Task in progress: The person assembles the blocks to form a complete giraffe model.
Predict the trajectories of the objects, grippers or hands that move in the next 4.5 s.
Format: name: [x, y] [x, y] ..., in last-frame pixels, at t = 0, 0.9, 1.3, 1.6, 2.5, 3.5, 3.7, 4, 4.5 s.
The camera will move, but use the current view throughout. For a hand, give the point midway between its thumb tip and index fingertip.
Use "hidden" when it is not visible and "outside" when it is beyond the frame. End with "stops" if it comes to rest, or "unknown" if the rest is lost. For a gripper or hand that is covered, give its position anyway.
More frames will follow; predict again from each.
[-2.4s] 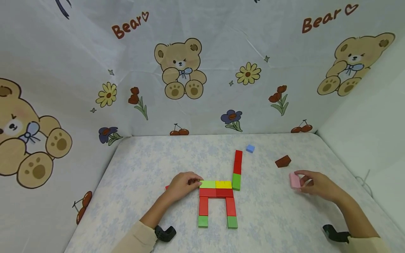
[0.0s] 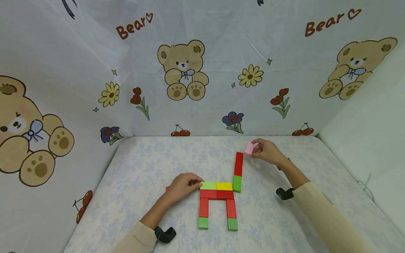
pink block: [249, 148] [242, 144] [243, 144] [242, 146] stops
right hand: [254, 150] [247, 145] [247, 145] [247, 147] [246, 147] [258, 150] [258, 152] [257, 151] [256, 144]

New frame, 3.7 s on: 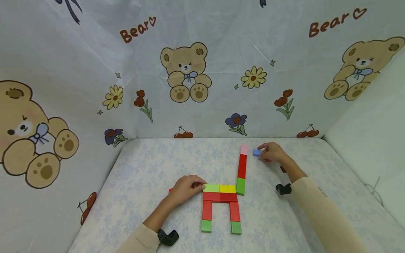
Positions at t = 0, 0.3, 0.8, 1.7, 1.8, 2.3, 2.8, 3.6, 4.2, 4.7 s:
small blue block: [257, 153] [257, 151] [255, 145] [250, 143] [249, 143] [246, 142] stops
right hand: [261, 154] [261, 152] [259, 146] [257, 144] [256, 143] [253, 142] [252, 142] [256, 140] [262, 146] [271, 154]

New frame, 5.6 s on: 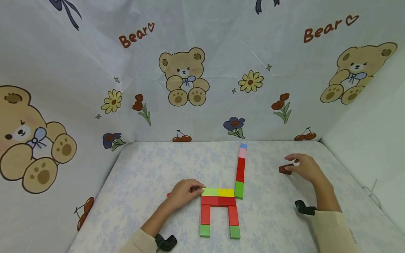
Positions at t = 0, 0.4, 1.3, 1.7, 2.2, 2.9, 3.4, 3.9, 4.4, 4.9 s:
brown wedge block: [286, 169] [286, 168] [278, 164] [276, 165] [275, 165] [272, 168] [269, 165] [266, 154] [260, 149] [258, 148]
right hand: [289, 164] [288, 168] [282, 168] [281, 169] [278, 165] [274, 168] [273, 165] [269, 155] [264, 151] [262, 150]

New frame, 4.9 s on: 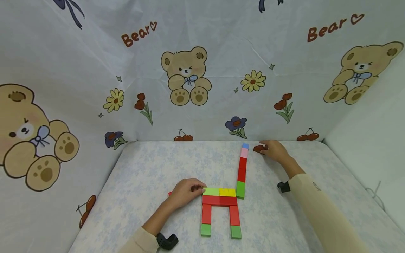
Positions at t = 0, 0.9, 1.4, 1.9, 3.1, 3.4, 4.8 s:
left hand: [208, 191] [208, 191] [208, 190] [208, 191] [208, 191] [208, 191] [204, 184]
right hand: [264, 150] [261, 148] [260, 148] [261, 149] [261, 164] [255, 174] [238, 197]

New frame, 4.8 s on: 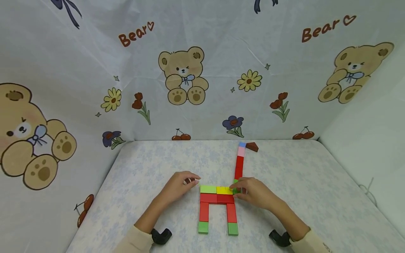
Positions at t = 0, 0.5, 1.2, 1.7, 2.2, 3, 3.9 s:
red rectangular block: [169, 192] [169, 192] [181, 189] [188, 189] [191, 189] stops
left hand: [201, 182] [181, 184] [183, 193] [190, 193] [195, 193] stops

